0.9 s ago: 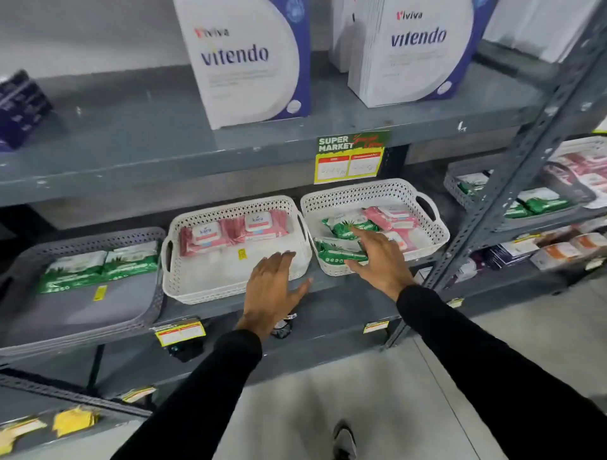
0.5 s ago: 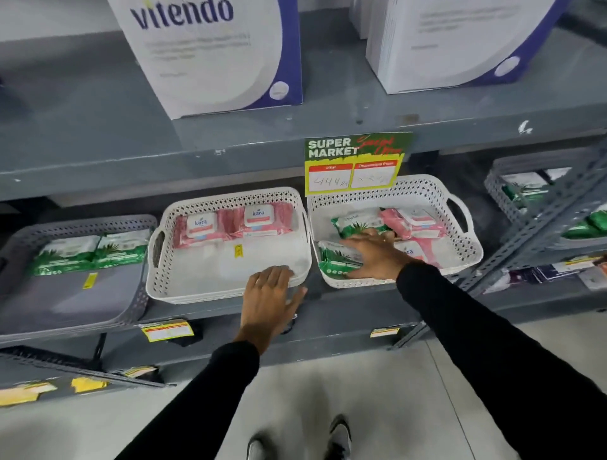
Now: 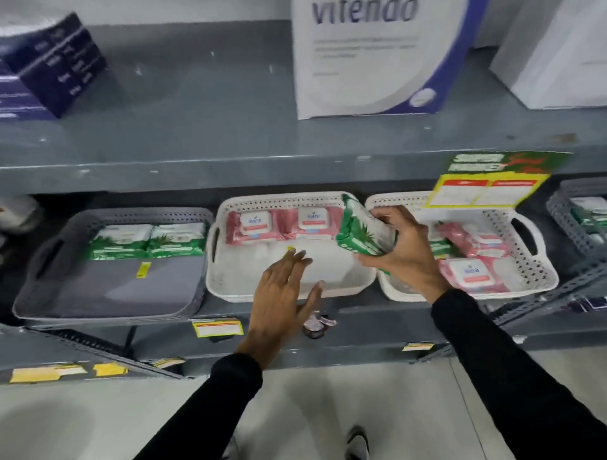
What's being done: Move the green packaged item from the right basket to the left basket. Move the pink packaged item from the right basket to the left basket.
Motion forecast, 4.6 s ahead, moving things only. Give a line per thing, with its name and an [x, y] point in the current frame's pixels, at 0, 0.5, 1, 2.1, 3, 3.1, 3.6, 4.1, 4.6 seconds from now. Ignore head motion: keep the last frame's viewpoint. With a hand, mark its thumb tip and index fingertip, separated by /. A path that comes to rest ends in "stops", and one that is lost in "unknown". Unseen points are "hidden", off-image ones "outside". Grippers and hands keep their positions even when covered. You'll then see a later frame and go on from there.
green wipes pack: [364, 229] [145, 261] [171, 263] stops
green wipes pack: [439, 243] [439, 243] [439, 243] [396, 227] [107, 257] stops
pink Kara wipes pack: [470, 274] [470, 274] [470, 274] [470, 274] [470, 274] [470, 274] [470, 274] [453, 275] [382, 239]
left hand: [306, 282]/[298, 263] [118, 314]/[127, 306] [195, 298]/[199, 279] [358, 290]/[347, 266] [91, 314]/[106, 306] [90, 312]/[106, 302] [261, 290]/[266, 270] [392, 296]/[372, 274] [315, 285]/[304, 264]
right hand: [342, 257]/[356, 218] [151, 280]/[143, 243] [212, 265]/[215, 228] [390, 248]/[398, 209] [93, 281]/[104, 242] [88, 284]/[100, 241] [309, 255]/[311, 220] [471, 285]/[450, 253] [377, 267]/[371, 219]

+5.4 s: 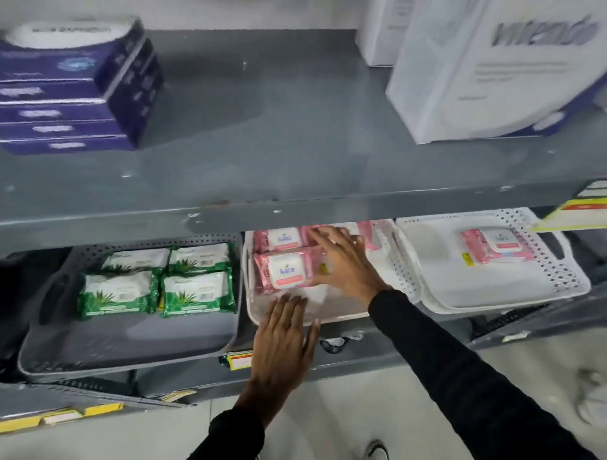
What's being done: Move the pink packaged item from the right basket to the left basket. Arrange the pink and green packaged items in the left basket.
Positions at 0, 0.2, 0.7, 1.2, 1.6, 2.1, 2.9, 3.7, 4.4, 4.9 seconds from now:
green wipes pack: [197, 291] [197, 291] [197, 291] [197, 291] [197, 291] [197, 291] [197, 291] [197, 291] [185, 299] [170, 304]
green wipes pack: [119, 293] [119, 293] [119, 293] [119, 293] [119, 293] [119, 293] [119, 293] [119, 293] [137, 299] [136, 305]
pink Kara wipes pack: [287, 269] [287, 269] [287, 269] [287, 269] [287, 269] [289, 270] [295, 274] [319, 271] stops
pink Kara wipes pack: [497, 244] [497, 244] [487, 243] [426, 226] [342, 258] [346, 262] [342, 268] [349, 268] stops
left hand: [321, 322]/[309, 305] [381, 314]/[366, 295] [428, 303]/[403, 291] [360, 300]/[335, 288] [306, 308]/[294, 291] [308, 299]/[294, 254] [307, 245]/[299, 228] [212, 254]/[208, 232] [117, 317]/[130, 271] [128, 283]/[129, 254]
right hand: [316, 279]/[320, 229] [420, 260]/[428, 217] [490, 266]/[485, 228] [415, 256]/[420, 221] [342, 292]/[342, 241] [351, 284]/[347, 240] [336, 241]/[343, 217] [222, 266]/[230, 232] [196, 316]/[182, 276] [156, 285]/[180, 253]

